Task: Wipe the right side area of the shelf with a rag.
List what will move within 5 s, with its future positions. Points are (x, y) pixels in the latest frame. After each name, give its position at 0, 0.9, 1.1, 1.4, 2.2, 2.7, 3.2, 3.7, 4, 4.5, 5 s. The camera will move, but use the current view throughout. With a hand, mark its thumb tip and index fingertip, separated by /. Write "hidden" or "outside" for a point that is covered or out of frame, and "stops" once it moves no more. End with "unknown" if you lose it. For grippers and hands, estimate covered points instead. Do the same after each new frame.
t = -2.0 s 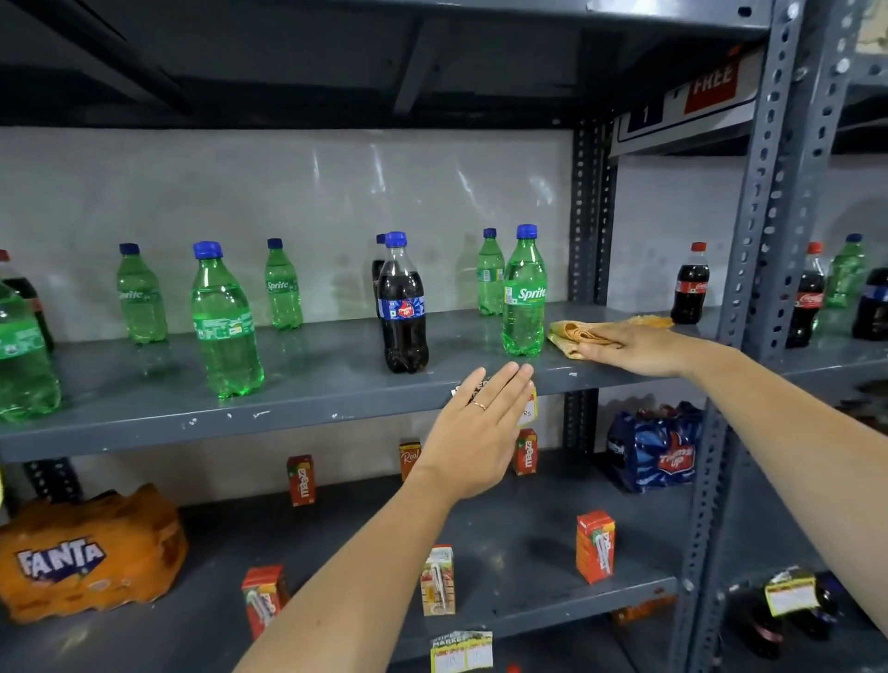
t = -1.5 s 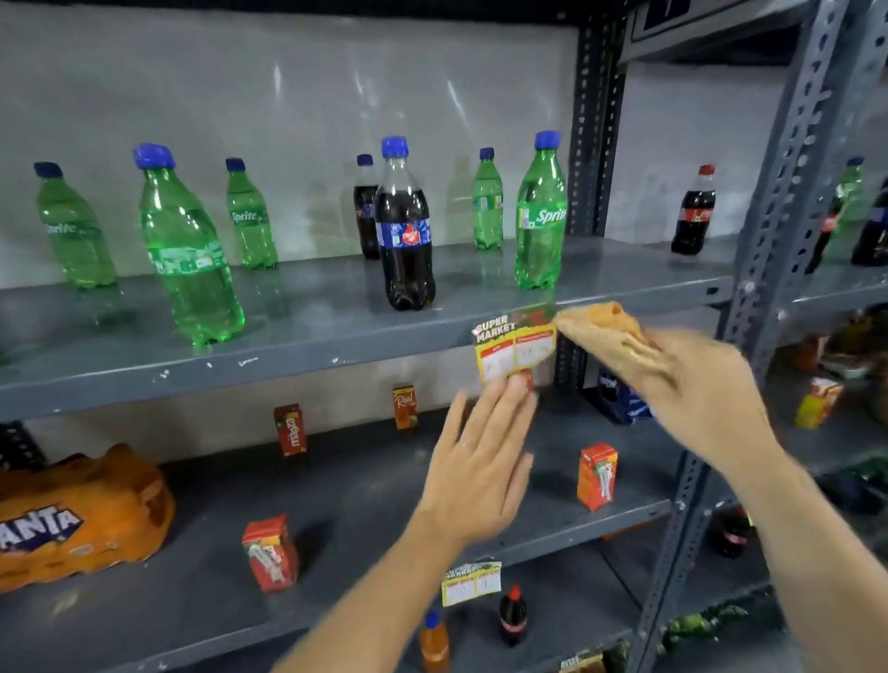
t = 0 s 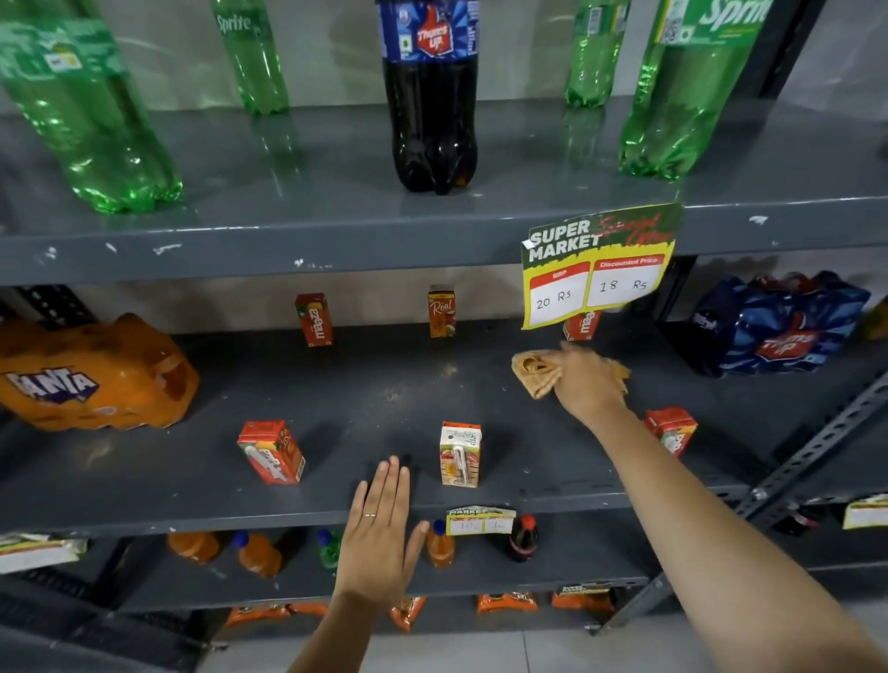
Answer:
yellow-orange checked rag: (548, 372) (543, 407) (443, 364) (478, 394) (362, 509) (389, 395) (325, 472) (360, 459) (350, 450) (423, 364) (359, 494)
left hand: (421, 521)/(398, 475) (407, 529)/(382, 484) (391, 539)/(369, 492) (390, 538)/(368, 492) (304, 563)/(287, 512) (261, 553)/(257, 495) (216, 507)/(205, 457) (217, 503)/(207, 458) (218, 503)/(209, 458) stops
right hand: (565, 371)/(549, 356) (571, 410)/(543, 389) (455, 361)/(435, 351) (481, 422)/(467, 416) (401, 489)/(354, 478) (380, 407)/(381, 400) (338, 464)/(329, 463) (355, 472)/(355, 470) (364, 438)/(357, 442) (411, 364)/(420, 365) (348, 509)/(334, 485)

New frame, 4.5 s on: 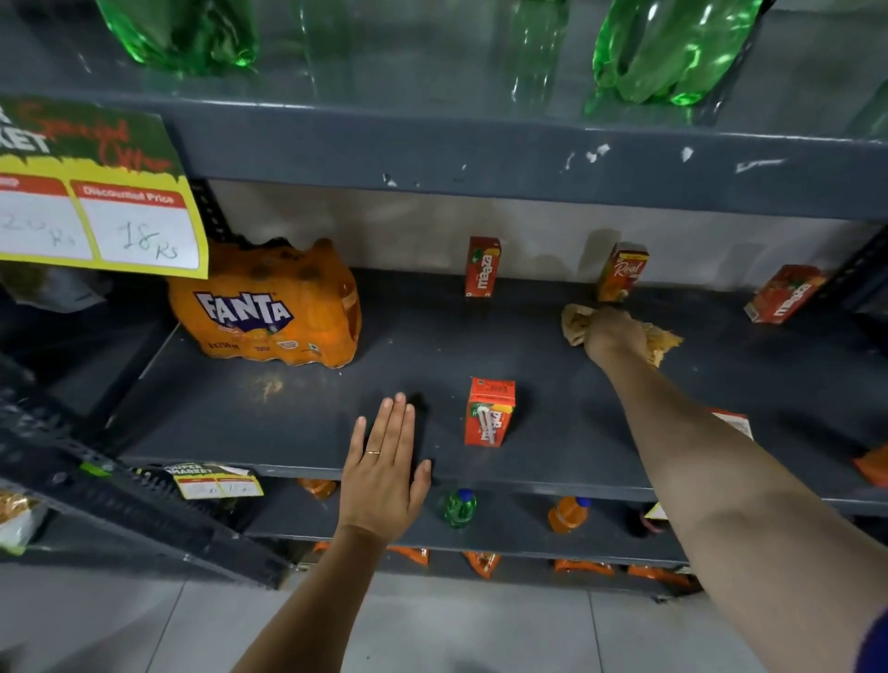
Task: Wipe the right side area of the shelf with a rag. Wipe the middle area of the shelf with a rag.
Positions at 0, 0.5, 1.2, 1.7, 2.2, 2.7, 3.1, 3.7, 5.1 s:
yellow-orange checked rag: (610, 332) (578, 469) (517, 341) (550, 518) (460, 458) (386, 408) (362, 417) (337, 437) (173, 419)
left hand: (423, 456)/(405, 409) (425, 455)/(406, 410) (352, 450)/(329, 410) (353, 450)/(332, 407) (306, 466)/(283, 405) (300, 468)/(281, 408) (303, 472)/(280, 408) (202, 443)/(204, 390) (148, 417)/(161, 396)
right hand: (604, 330)/(605, 331) (579, 485)/(548, 455) (519, 348)/(519, 345) (582, 517)/(565, 524) (425, 278)/(432, 272) (387, 423)/(378, 413) (389, 417)/(379, 433) (374, 432)/(367, 452) (202, 397)/(173, 405)

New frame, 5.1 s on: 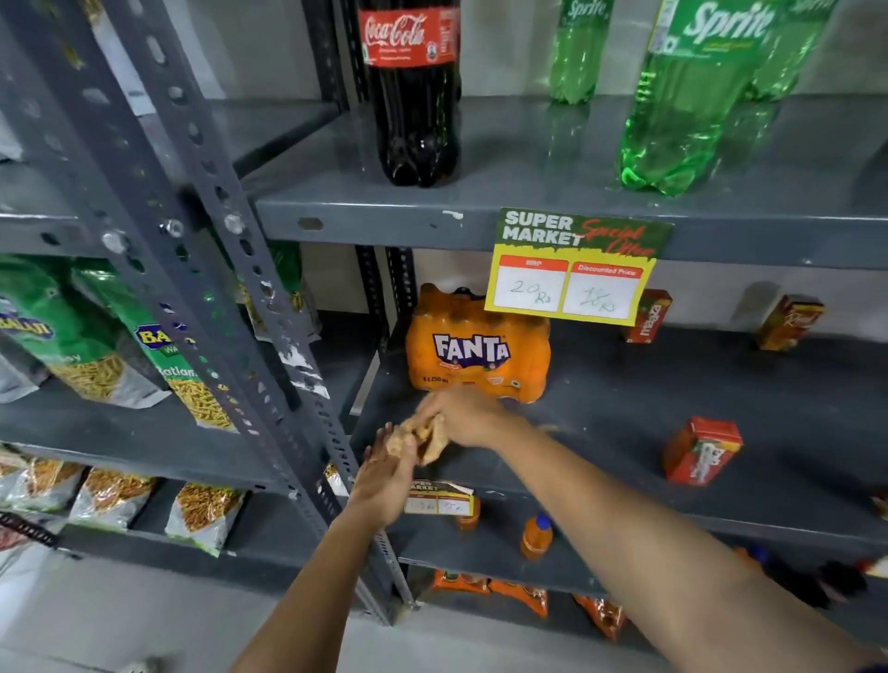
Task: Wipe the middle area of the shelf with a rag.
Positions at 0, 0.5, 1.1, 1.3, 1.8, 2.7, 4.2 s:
yellow-orange checked rag: (419, 440) (541, 440) (547, 458) (554, 441) (575, 458) (577, 508) (394, 424)
left hand: (410, 436)/(396, 420) (417, 448)/(396, 424) (438, 465)/(400, 426) (439, 466)/(400, 425) (472, 441)/(435, 396) (504, 452)/(485, 409) (436, 535)/(414, 469)
right hand: (443, 423)/(417, 428) (572, 419)/(535, 429) (580, 460)/(541, 465) (591, 423)/(555, 426) (599, 454)/(574, 452) (611, 501)/(607, 516) (419, 413)/(389, 424)

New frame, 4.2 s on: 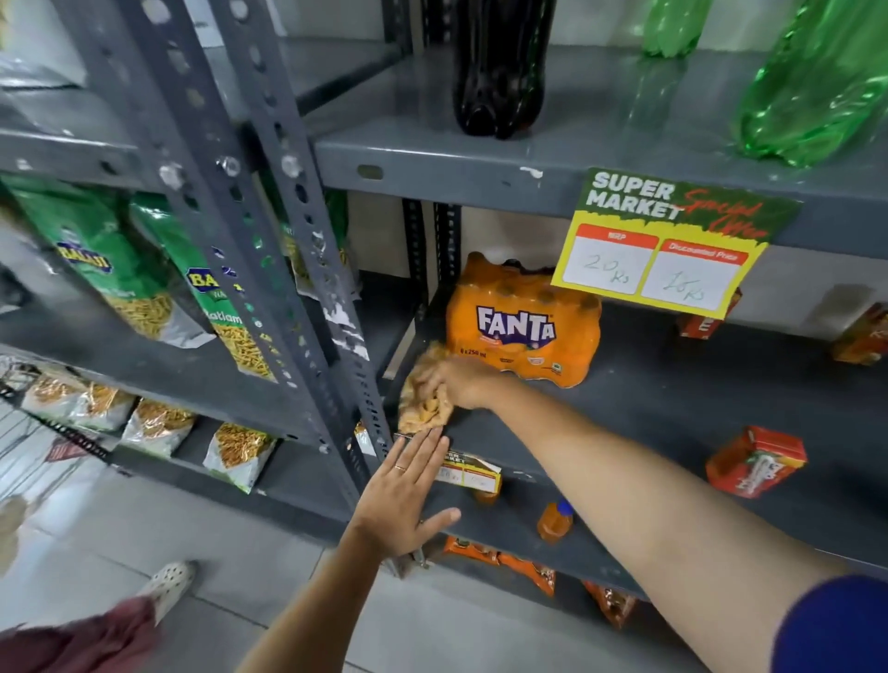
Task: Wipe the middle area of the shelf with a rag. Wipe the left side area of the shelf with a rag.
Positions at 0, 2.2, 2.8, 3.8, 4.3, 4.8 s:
yellow-orange checked rag: (426, 393) (623, 360) (628, 405) (838, 475) (679, 342) (756, 410)
left hand: (458, 507)/(442, 439) (564, 478)/(540, 414) (573, 496)/(537, 414) (621, 425)/(615, 391) (626, 424)/(605, 388) (622, 424)/(602, 390)
right hand: (452, 385)/(420, 392) (623, 360)/(620, 355) (641, 396)/(628, 403) (846, 451)/(838, 464) (661, 352)/(657, 343) (772, 441)/(736, 433)

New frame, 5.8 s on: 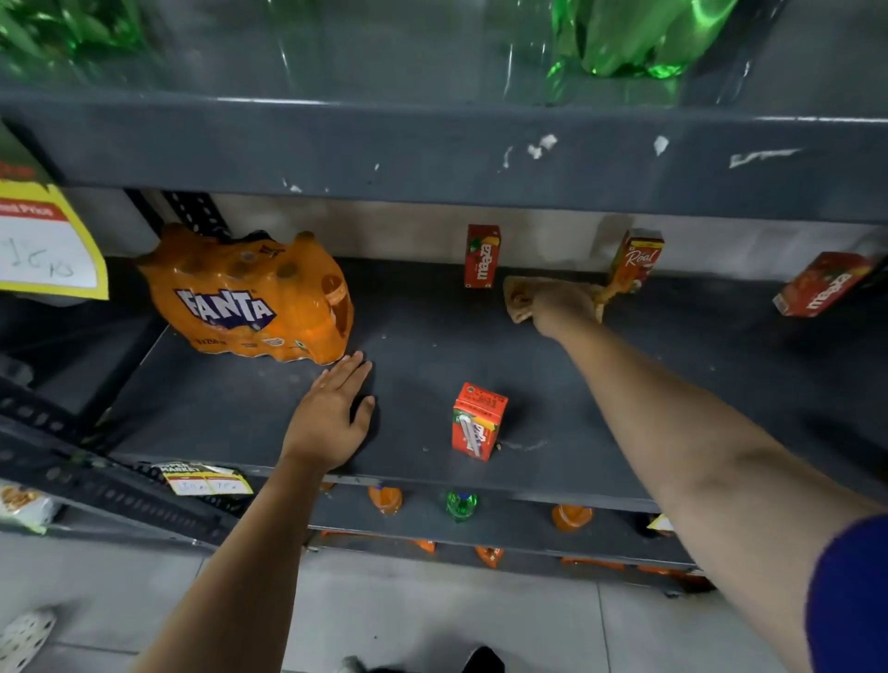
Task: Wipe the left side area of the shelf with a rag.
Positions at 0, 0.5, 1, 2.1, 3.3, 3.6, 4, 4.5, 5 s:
yellow-orange checked rag: (541, 297) (563, 502) (560, 480) (624, 420) (693, 346) (626, 313) (746, 409) (747, 424) (720, 300)
left hand: (370, 395)/(364, 359) (369, 398)/(366, 364) (368, 394)/(364, 358) (423, 531)/(450, 512) (581, 395)/(553, 354) stops
right hand: (546, 311)/(545, 299) (557, 526)/(520, 480) (554, 489)/(541, 481) (640, 422)/(616, 423) (724, 358)/(705, 350) (648, 311)/(639, 304) (778, 421)/(724, 417) (779, 428)/(745, 415) (753, 293)/(741, 278)

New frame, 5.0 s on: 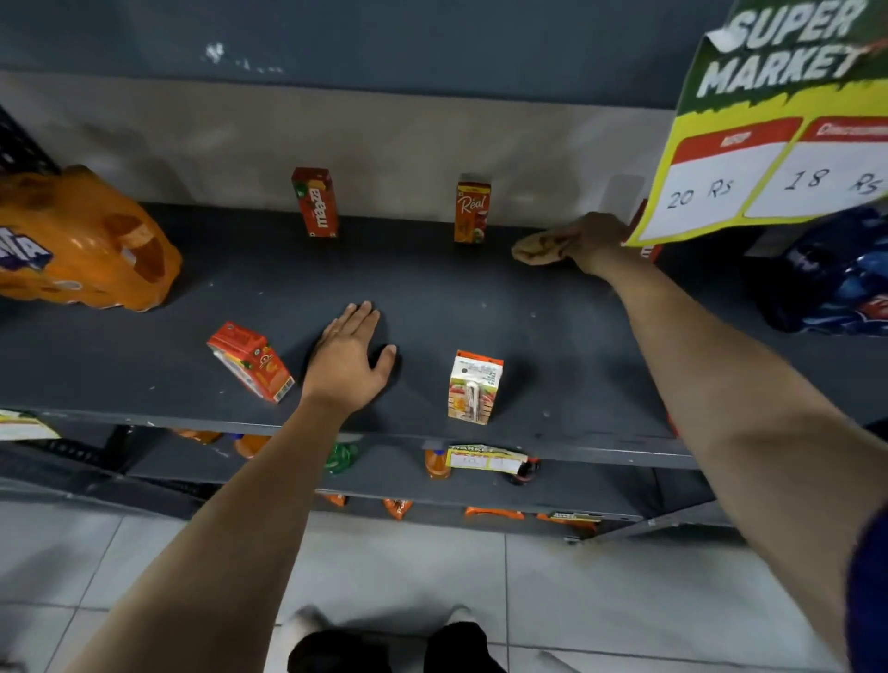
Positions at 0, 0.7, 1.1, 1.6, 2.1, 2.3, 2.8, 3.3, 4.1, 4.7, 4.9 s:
yellow-orange checked rag: (545, 247) (598, 406) (560, 423) (777, 277) (664, 336) (718, 357) (686, 352) (767, 338) (782, 503) (752, 366) (762, 426)
left hand: (388, 342)/(371, 304) (389, 343)/(371, 306) (378, 346)/(375, 320) (566, 469)/(585, 463) (585, 376)/(582, 346) (590, 378)/(589, 356) (587, 382)/(588, 364) stops
right hand: (568, 239)/(568, 225) (632, 408)/(612, 407) (586, 442)/(564, 435) (811, 271)/(771, 268) (683, 353)/(657, 345) (730, 376)/(724, 379) (707, 366)/(689, 369) (769, 295)/(758, 323) (797, 482)/(760, 468) (752, 351)/(735, 353) (749, 394)/(734, 405)

